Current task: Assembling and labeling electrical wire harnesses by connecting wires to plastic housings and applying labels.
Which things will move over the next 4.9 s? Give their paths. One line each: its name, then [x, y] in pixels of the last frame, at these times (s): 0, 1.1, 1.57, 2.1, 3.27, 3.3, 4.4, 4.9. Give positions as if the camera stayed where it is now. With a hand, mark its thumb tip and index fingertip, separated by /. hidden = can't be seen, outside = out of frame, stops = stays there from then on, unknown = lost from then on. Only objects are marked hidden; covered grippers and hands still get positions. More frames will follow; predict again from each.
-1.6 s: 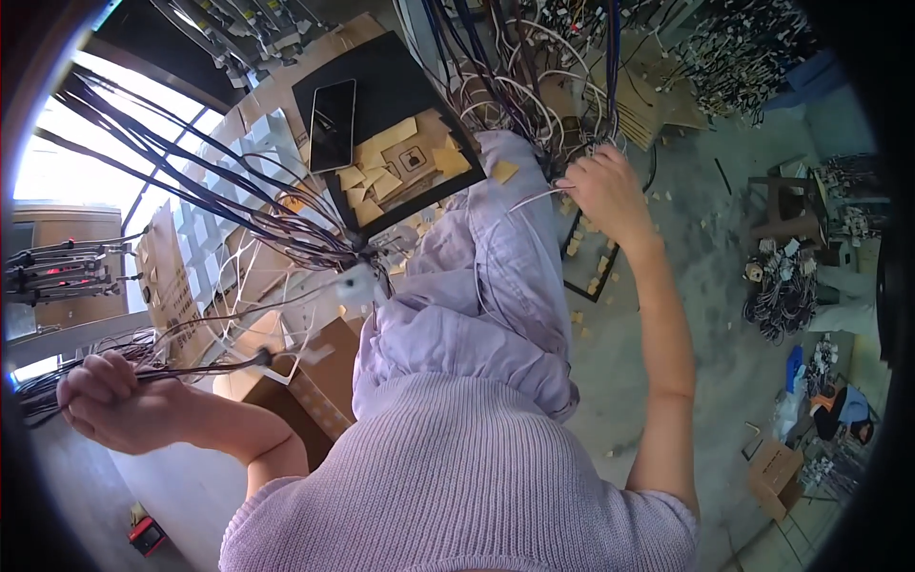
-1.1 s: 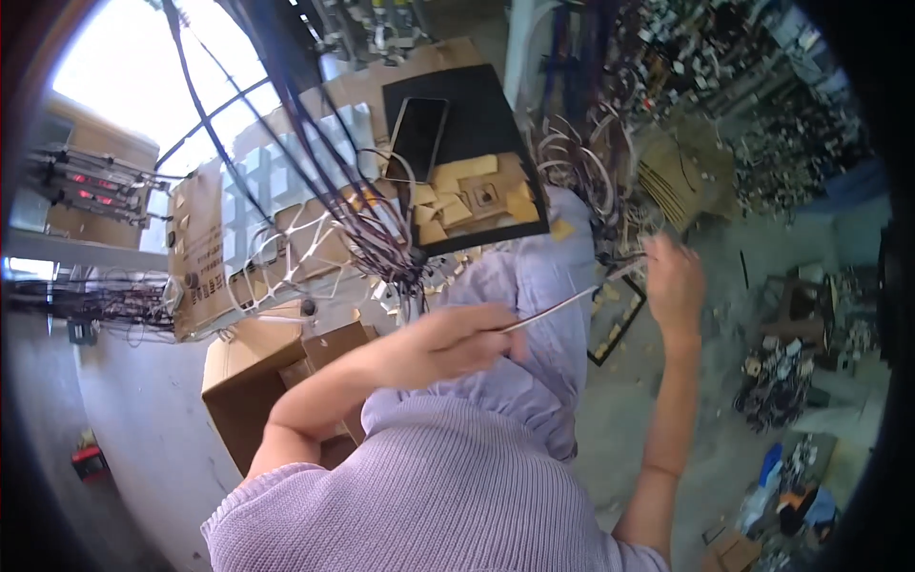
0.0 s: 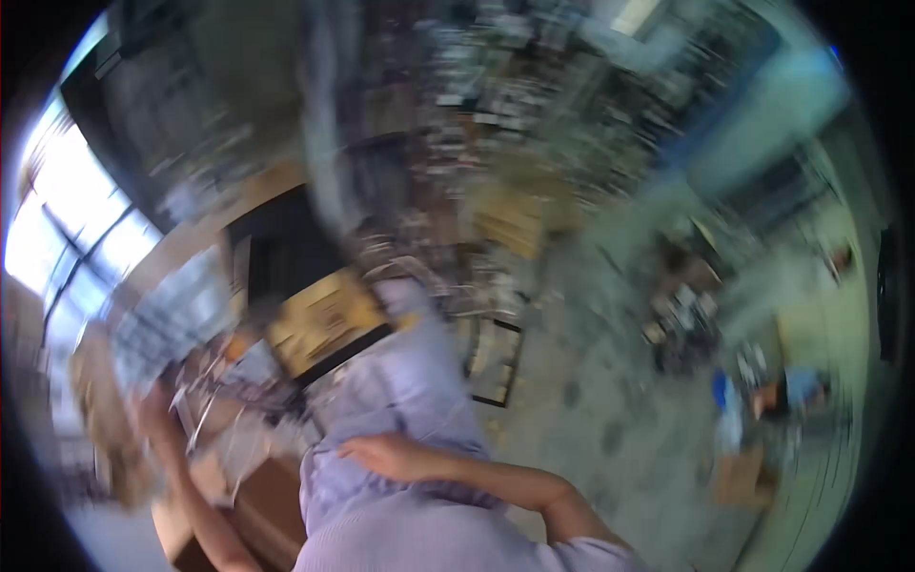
wire harness with white lead and black connector: hidden [447, 359] [427, 358] [443, 364] [420, 383] [420, 383] [428, 381] [418, 395]
left hand: [171, 398]/[158, 386] [420, 382]/[389, 342] [417, 381]/[397, 348] [413, 399]/[417, 377] [416, 392]/[409, 362] [417, 392]/[410, 363] [400, 381]/[411, 371] [346, 356]/[444, 365]
right hand: [356, 457]/[349, 455] [464, 362]/[458, 347] [445, 363]/[444, 351] [448, 368]/[451, 353] [429, 378]/[433, 379] [428, 379]/[433, 379] [445, 380]/[449, 379] [435, 392]/[442, 391]

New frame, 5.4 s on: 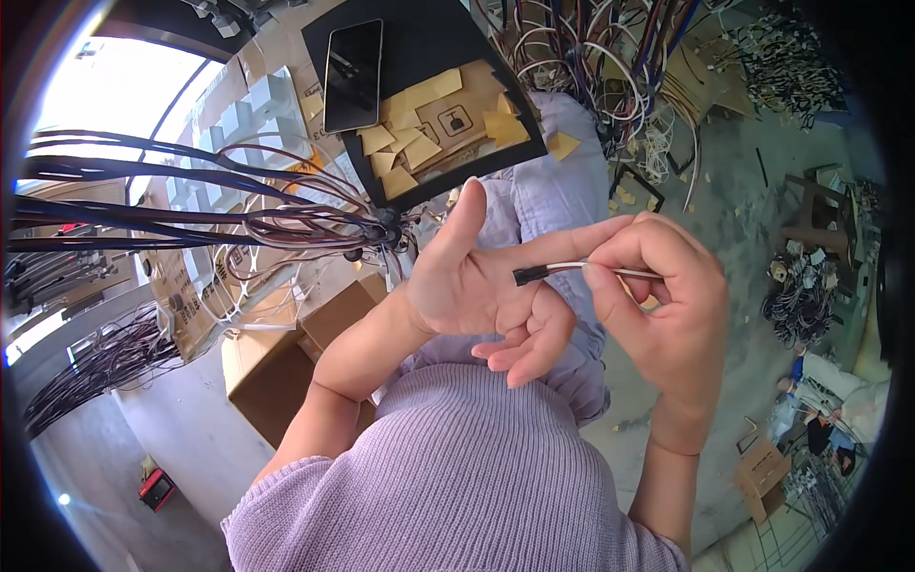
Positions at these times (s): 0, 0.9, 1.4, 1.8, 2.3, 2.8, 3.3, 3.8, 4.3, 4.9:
wire harness with white lead and black connector: [569, 266] [584, 264] [506, 160] [513, 145] [506, 144] [526, 166] [581, 190] [611, 213] [617, 220] [613, 224]
white plastic housing with yellow rim: hidden hidden [566, 231] [580, 212] [582, 212] [570, 218] [598, 236] [626, 214] [626, 226] [637, 271]
black foam adhesive patch: hidden hidden hidden [481, 50] [474, 63] [512, 129] [589, 187] [663, 233] [639, 233] [634, 233]
left hand: [459, 167]/[619, 226] [517, 285]/[594, 253] [488, 159]/[485, 149] [476, 130]/[476, 128] [473, 132]/[475, 128] [501, 158]/[498, 142] [560, 210]/[564, 197] [587, 213]/[584, 208] [612, 229]/[610, 225] [614, 235]/[612, 221]
right hand: [602, 272]/[619, 272] [626, 257]/[633, 254] [486, 112]/[487, 108] [472, 47]/[473, 49] [478, 67]/[474, 62] [520, 125]/[522, 113] [610, 170]/[616, 152] [677, 237]/[686, 193] [642, 235]/[654, 210] [645, 235]/[673, 237]

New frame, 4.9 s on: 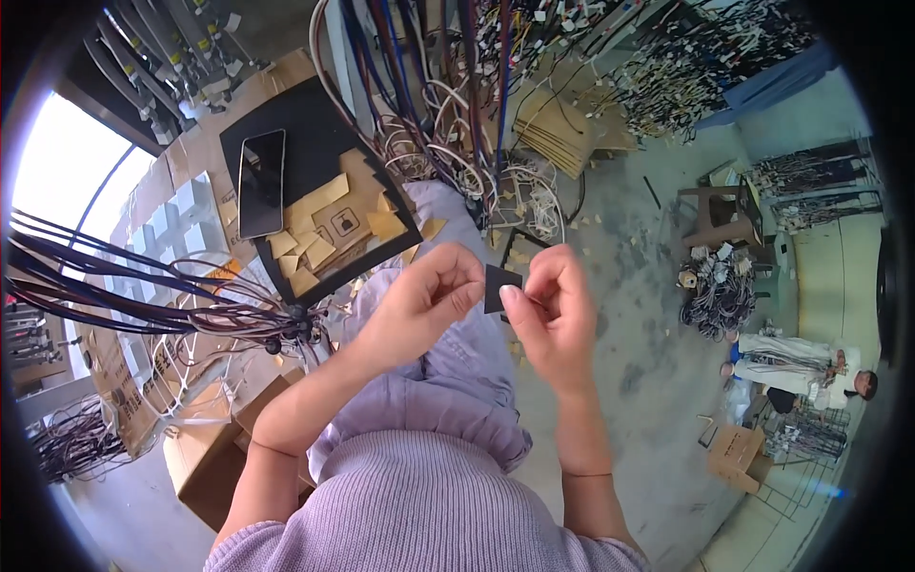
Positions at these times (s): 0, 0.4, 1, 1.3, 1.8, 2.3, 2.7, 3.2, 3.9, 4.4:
wire harness with white lead and black connector: [483, 286] [480, 280] [478, 279] [450, 299] [488, 277] [462, 276] [386, 389] [491, 435] [472, 454] [531, 399]
white plastic housing with yellow rim: [509, 319] [520, 343] [555, 317] [538, 332] [426, 321] [346, 342] [371, 404] [445, 453] [433, 465] [428, 456]
black foam adhesive patch: [502, 289] [513, 292] [482, 281] [455, 304] hidden hidden hidden hidden hidden hidden
left hand: [486, 295]/[483, 284] [498, 310]/[505, 275] [459, 279]/[475, 259] [425, 282]/[432, 278] [418, 330]/[436, 319] [362, 352]/[379, 332] [379, 409]/[405, 380] [454, 469]/[468, 443] [439, 479]/[457, 450] [435, 464]/[456, 409]
right hand: [512, 289]/[537, 283] [514, 312]/[526, 278] [476, 299]/[500, 270] [467, 318]/[478, 310] [336, 391]/[341, 362] [510, 280]/[516, 275] [406, 417]/[409, 407] [484, 438]/[488, 433] [484, 450]/[486, 446] [463, 470]/[450, 449]

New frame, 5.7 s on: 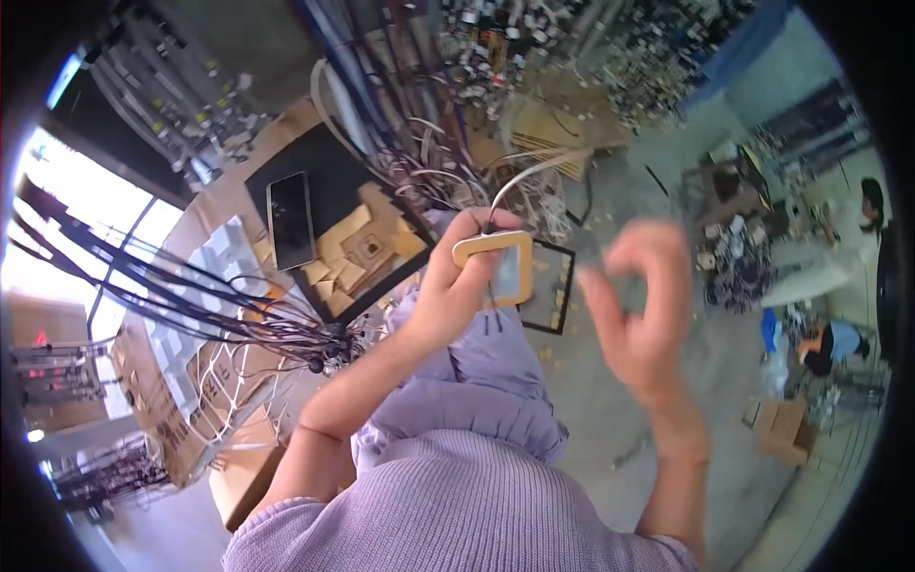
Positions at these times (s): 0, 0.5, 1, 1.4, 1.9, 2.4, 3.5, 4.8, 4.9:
wire harness with white lead and black connector: [500, 193] [493, 191] [529, 232] [528, 369] [678, 353] [388, 461] hidden hidden hidden
white plastic housing with yellow rim: [493, 269] [506, 257] [531, 287] [479, 383] [702, 328] [521, 427] hidden hidden hidden
wire harness with white lead and black connector: hidden hidden hidden hidden hidden hidden hidden [467, 369] [435, 400]
left hand: [503, 248]/[515, 227] [501, 232]/[514, 209] [535, 274]/[537, 236] [481, 403]/[502, 374] [567, 379]/[570, 269] [174, 553]/[210, 563] [422, 211]/[389, 162] [444, 440]/[440, 423] [306, 405]/[304, 386]
right hand: [565, 280]/[600, 256] [518, 321]/[521, 301] [529, 349]/[528, 333] [639, 313]/[552, 279] [679, 392]/[665, 372] [738, 534]/[683, 541] [585, 367]/[574, 327] [434, 429]/[433, 399] [441, 412]/[448, 404]

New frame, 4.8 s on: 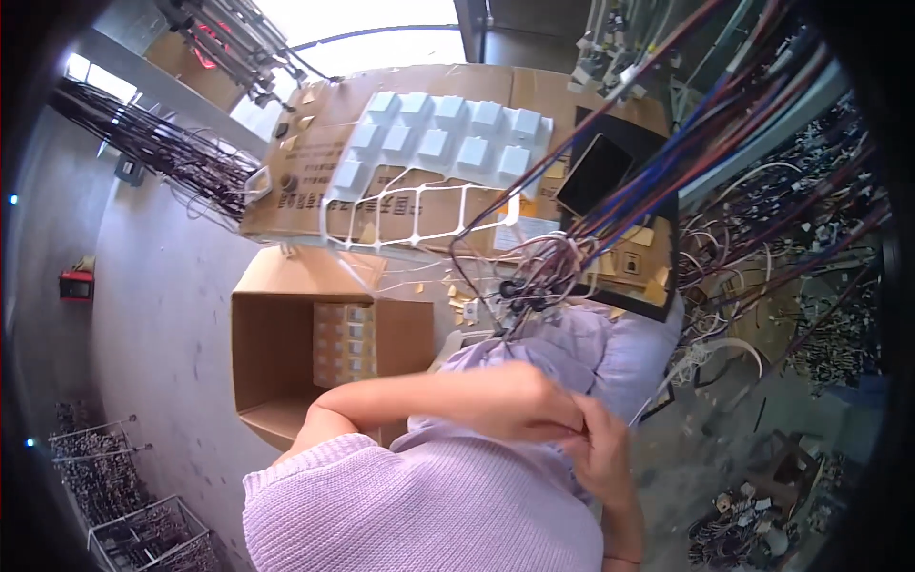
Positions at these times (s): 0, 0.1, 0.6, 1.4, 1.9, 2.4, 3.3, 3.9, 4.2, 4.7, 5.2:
wire harness with white lead and black connector: [629, 418] [578, 414] [566, 392] [578, 395] [592, 393] [633, 383] [711, 408] [715, 392] [701, 400] [692, 389] [693, 387]
white plastic housing with yellow rim: [347, 177] [347, 177] [344, 171] [351, 169] hidden hidden [714, 410] [708, 371] [693, 371] [680, 375] [692, 383]
sheet of white plastic housings: [443, 139] [443, 139] [444, 138] [449, 136] [495, 140] stops
left hand: [560, 449]/[566, 433] [498, 322]/[512, 306] [376, 167]/[347, 158] [362, 177]/[361, 160] [348, 185]/[345, 152] [412, 175]/[425, 152] [646, 387]/[670, 349] [671, 404]/[703, 368] [652, 399]/[697, 375] [639, 396]/[669, 369] [639, 357]/[669, 360]
right hand: [563, 434]/[573, 410] [580, 427]/[578, 424] [583, 401]/[576, 415] [585, 405]/[578, 412] [589, 402]/[586, 403] [591, 364]/[591, 370] [699, 431]/[710, 417] [710, 406]/[725, 398] [699, 413]/[709, 404] [679, 413]/[683, 405] [664, 388]/[667, 389]

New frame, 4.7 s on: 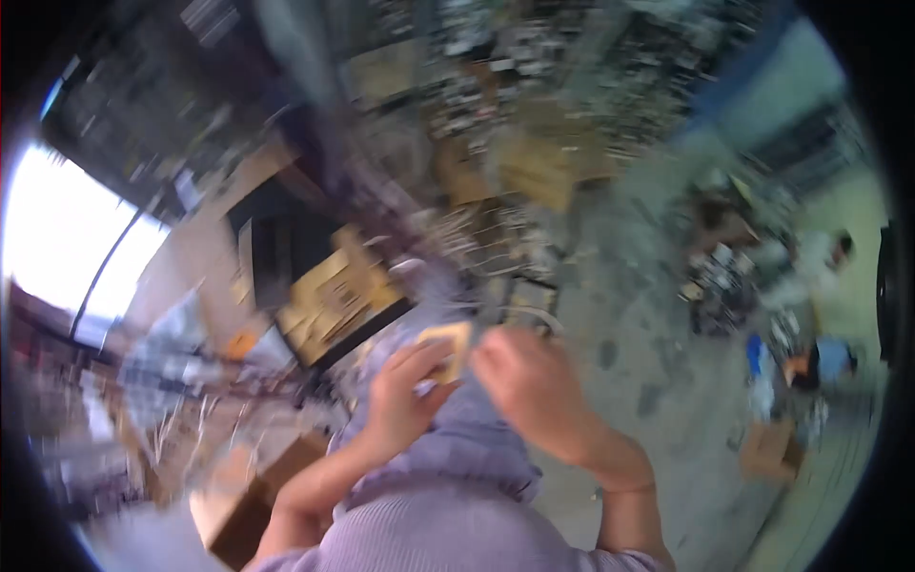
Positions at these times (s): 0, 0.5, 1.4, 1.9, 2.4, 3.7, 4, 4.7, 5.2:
wire harness with white lead and black connector: [479, 340] [494, 323] [462, 350] [494, 353] [493, 355] stops
white plastic housing with yellow rim: [443, 353] [426, 340] [435, 366] [440, 368] [445, 372] [454, 382] [448, 384] [446, 378] [437, 375]
left hand: [451, 384]/[447, 344] [420, 357]/[438, 338] [423, 363]/[426, 353] [429, 371]/[430, 361] [439, 382]/[442, 372] [446, 394]/[449, 382] [440, 393]/[445, 381] [442, 387]/[445, 377] [433, 379]/[439, 369]
right hand: [489, 371]/[485, 361] [463, 358]/[469, 353] [518, 445]/[515, 378] unknown

